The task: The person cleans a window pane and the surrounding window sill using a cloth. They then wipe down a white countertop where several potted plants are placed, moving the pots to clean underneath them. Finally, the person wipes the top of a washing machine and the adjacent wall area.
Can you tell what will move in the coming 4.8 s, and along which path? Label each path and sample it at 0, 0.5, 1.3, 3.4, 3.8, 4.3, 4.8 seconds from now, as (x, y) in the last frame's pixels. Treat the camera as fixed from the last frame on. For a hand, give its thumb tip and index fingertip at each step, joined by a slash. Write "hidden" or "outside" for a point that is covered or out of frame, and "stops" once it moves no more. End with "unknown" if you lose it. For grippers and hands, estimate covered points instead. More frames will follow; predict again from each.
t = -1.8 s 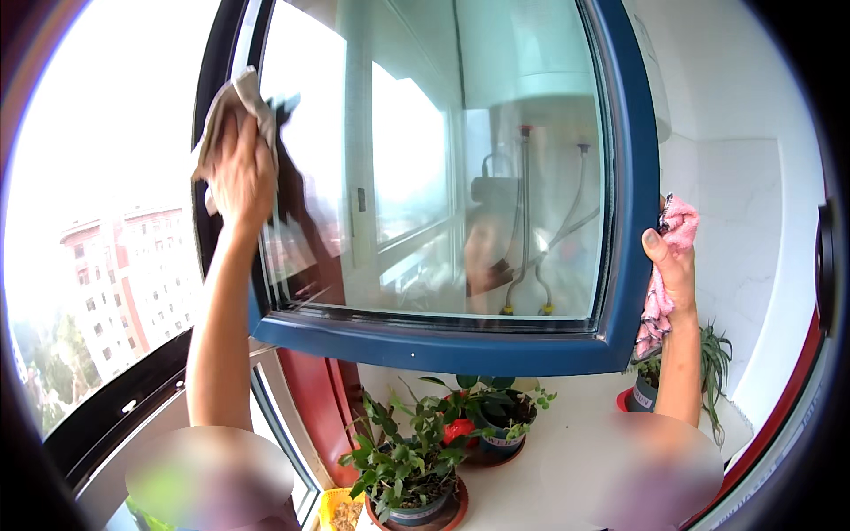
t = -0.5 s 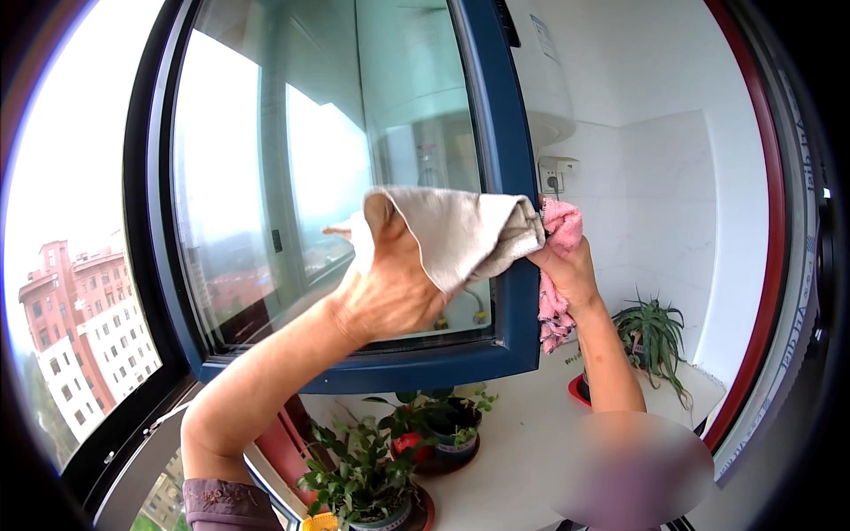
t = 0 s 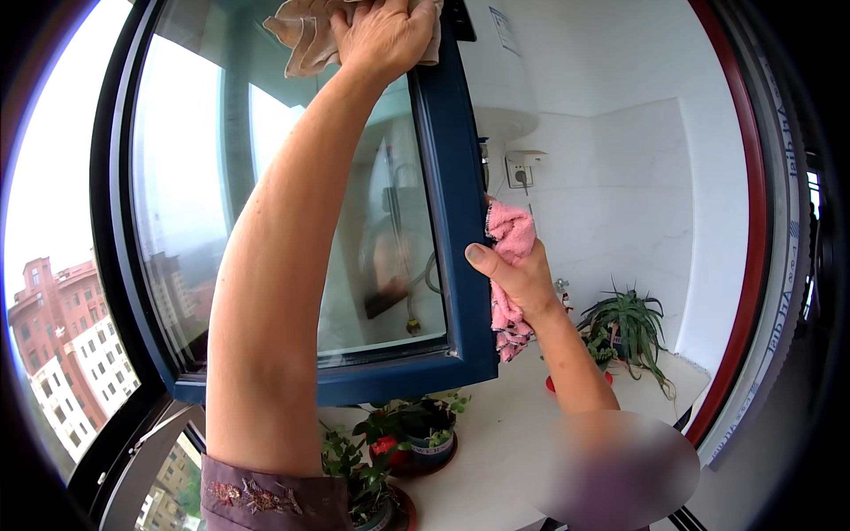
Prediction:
light gray cloth: (339, 33) (423, 103) (324, 146) (215, 390) (362, 510) outside outside
pink cloth: (510, 272) (507, 274) (509, 267) hidden hidden hidden (574, 400)
left hand: outside (469, 134)/(477, 96) (456, 95)/(442, 52) (268, 366)/(233, 337) (446, 377)/(452, 346) outside/(475, 525) outside
right hand: (469, 250)/(476, 213) (467, 250)/(475, 205) (479, 222)/(478, 222) unknown

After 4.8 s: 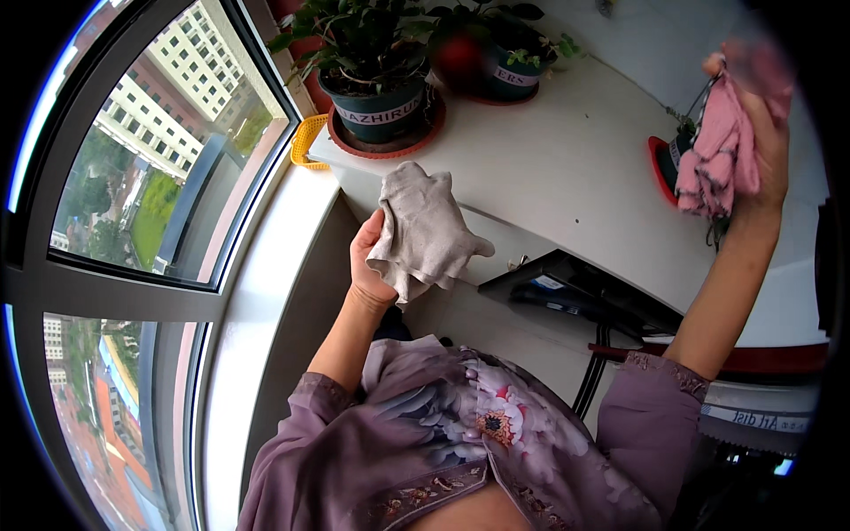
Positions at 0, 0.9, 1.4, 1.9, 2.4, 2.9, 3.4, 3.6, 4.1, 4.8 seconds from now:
light gray cloth: (425, 232) (544, 282) (487, 283) (462, 187) (496, 150) (501, 162) (534, 130) (535, 130) (546, 115) (573, 70)
pink cloth: (724, 139) (582, 293) (543, 329) (648, 271) (629, 257) (629, 257) (685, 271) (675, 273) (669, 269) (675, 272)
left hand: (378, 211)/(421, 198) (474, 261)/(486, 270) (440, 251)/(496, 247) (484, 224)/(474, 185) (527, 166)/(525, 137) (526, 183)/(523, 149) (562, 138)/(546, 110) (554, 155)/(547, 130) (571, 128)/(558, 107) (595, 85)/(586, 71)
right hand: (737, 76)/(724, 46) (572, 276)/(566, 264) (527, 325)/(518, 289) (659, 247)/(662, 243) (634, 239)/(638, 238) (635, 242)/(640, 240) (689, 258)/(699, 251) (675, 280)/(686, 256) (670, 283)/(675, 259) (675, 279)/(681, 264)

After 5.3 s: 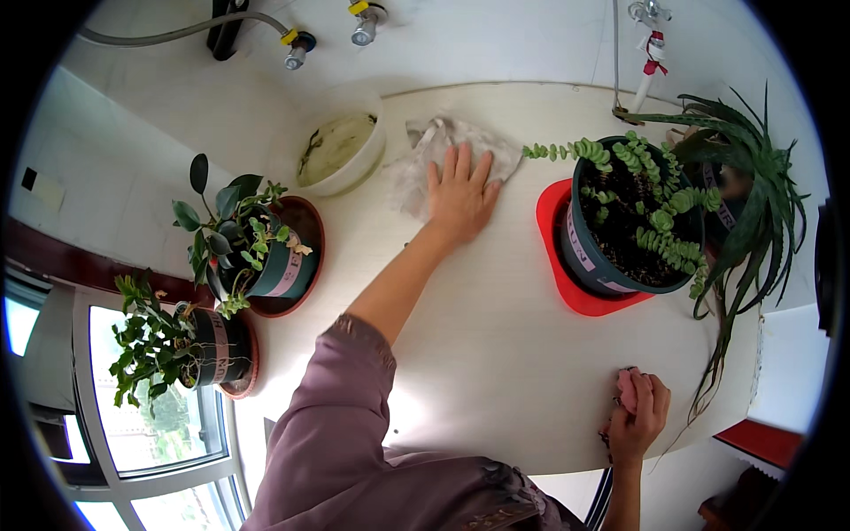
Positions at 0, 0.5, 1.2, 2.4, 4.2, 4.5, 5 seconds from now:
light gray cloth: (452, 162) (407, 173) (398, 209) (365, 218) (437, 251) (457, 190) (484, 349)
pink cloth: (627, 396) (638, 390) (637, 389) (645, 383) (640, 381) (644, 371) (641, 365)
left hand: (496, 185)/(485, 153) (431, 184)/(400, 161) (429, 229)/(409, 198) (374, 183)/(338, 182) (489, 247)/(493, 213) (510, 190)/(509, 161) (525, 383)/(550, 352)
right hand: (631, 405)/(637, 376) (643, 399)/(650, 367) (644, 395)/(648, 365) (652, 392)/(658, 361) (649, 386)/(654, 360) (652, 378)/(658, 353) (651, 372)/(656, 348)

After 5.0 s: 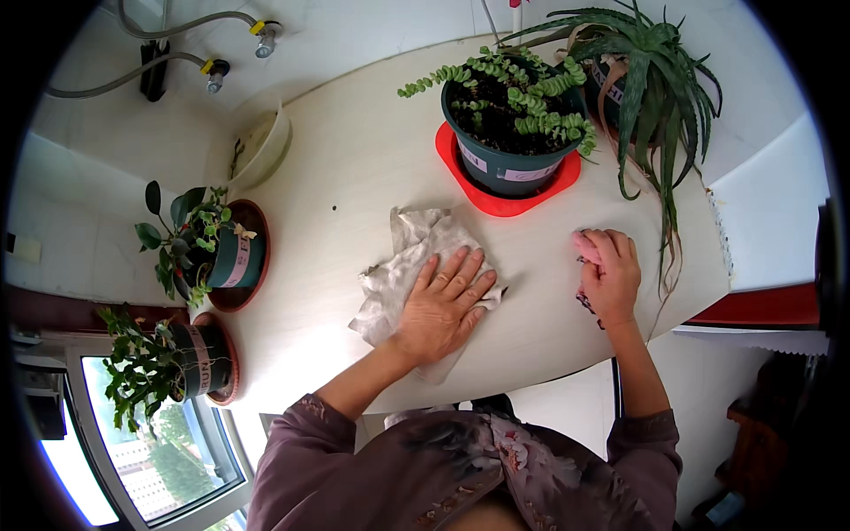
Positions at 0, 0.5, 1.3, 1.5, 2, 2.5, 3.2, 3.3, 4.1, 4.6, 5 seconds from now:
light gray cloth: (425, 279) (382, 194) (411, 227) (396, 263) (400, 238) (377, 158) (380, 164) (383, 186) (393, 269) stops
pink cloth: (586, 256) (587, 252) (586, 253) (585, 252) (545, 227) (550, 230) (558, 214) (559, 212) (525, 174) (451, 142) (424, 143)
succulent in green pot with bright red saucer: (511, 134) (511, 134) (511, 134) (511, 134) (511, 134) (511, 134) (511, 134) (511, 134) (468, 104) (390, 80) (353, 73)
left hand: (474, 302)/(489, 266) (435, 197)/(435, 167) (462, 240)/(461, 208) (450, 276)/(453, 243) (457, 244)/(458, 213) (428, 166)/(435, 143) (433, 173)/(434, 148) (437, 200)/(439, 171) (455, 292)/(455, 257) stops
right hand: (600, 262)/(593, 235) (598, 258)/(594, 232) (595, 258)/(592, 235) (593, 256)/(591, 235) (545, 219)/(548, 204) (551, 229)/(552, 207) (558, 209)/(561, 195) (556, 206)/(561, 193) (505, 171)/(517, 151) (421, 139)/(434, 119) (390, 131)/(393, 112)

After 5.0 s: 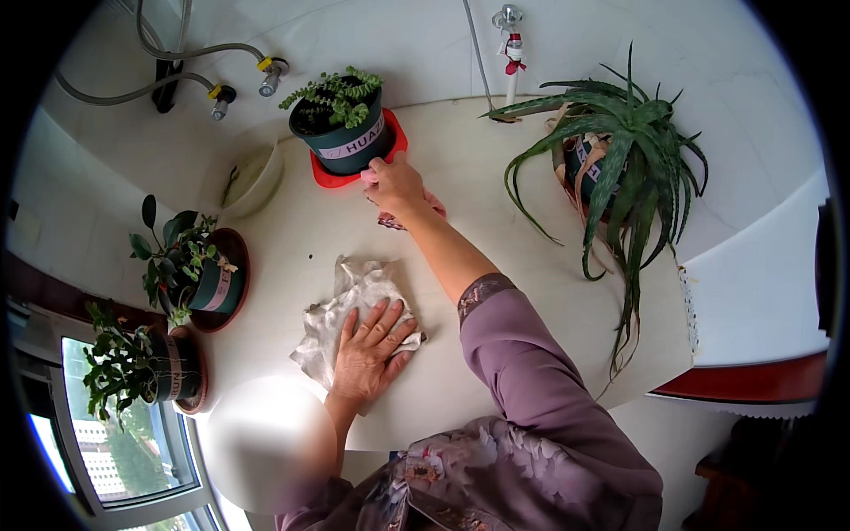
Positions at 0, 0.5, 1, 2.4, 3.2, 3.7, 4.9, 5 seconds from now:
light gray cloth: (355, 321) (346, 323) (298, 279) (385, 239) (416, 186) (417, 182) (449, 114) (451, 113)
pink cloth: (402, 203) (514, 276) (537, 292) (535, 296) (541, 296) (536, 299) (546, 299) (546, 298)
left hand: (411, 352)/(412, 321) (395, 329)/(382, 294) (332, 263)/(320, 242) (425, 240)/(419, 211) (454, 186)/(441, 163) (452, 185)/(447, 160) (462, 104)/(462, 83) (468, 100)/(468, 79)
right hand: (371, 189)/(377, 170) (515, 293)/(514, 264) (548, 314)/(537, 293) (548, 322)/(531, 301) (548, 326)/(535, 300) (547, 330)/(535, 302) (550, 330)/(544, 298) (550, 328)/(544, 297)

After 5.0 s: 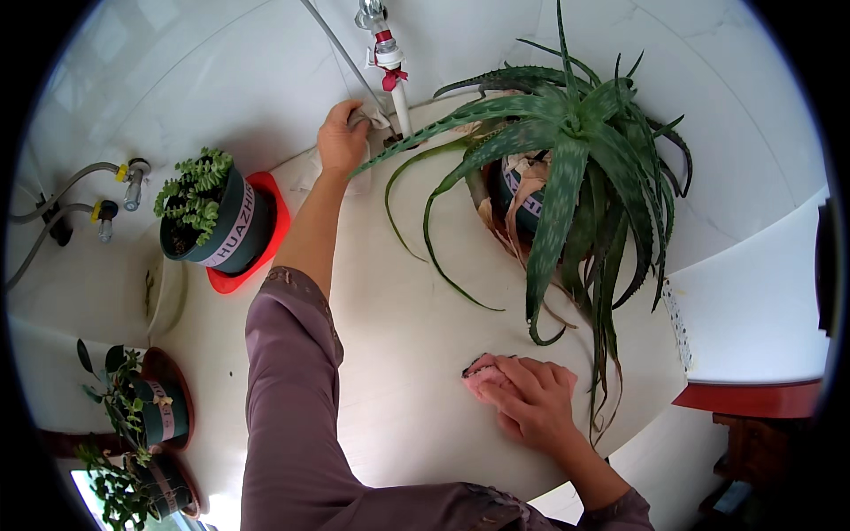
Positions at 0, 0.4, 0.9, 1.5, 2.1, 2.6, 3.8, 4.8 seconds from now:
light gray cloth: (345, 149) (351, 146) (371, 137) (341, 176) (352, 152) (347, 186) (401, 312) (389, 297)
pink cloth: (494, 377) (494, 379) (502, 377) (503, 367) (507, 373) (509, 364) stops
left hand: (363, 127)/(357, 101) (373, 126)/(378, 115) (395, 132)/(404, 122) (348, 155)/(351, 147) (379, 136)/(394, 125) (354, 168)/(352, 168) (407, 317)/(421, 288) (417, 284)/(428, 255)
right hand: (506, 407)/(490, 383) (507, 410)/(487, 384) (515, 409)/(497, 381) (516, 400)/(501, 374) (521, 400)/(506, 376) (522, 392)/(509, 367) (522, 388)/(507, 370) (521, 388)/(508, 374)

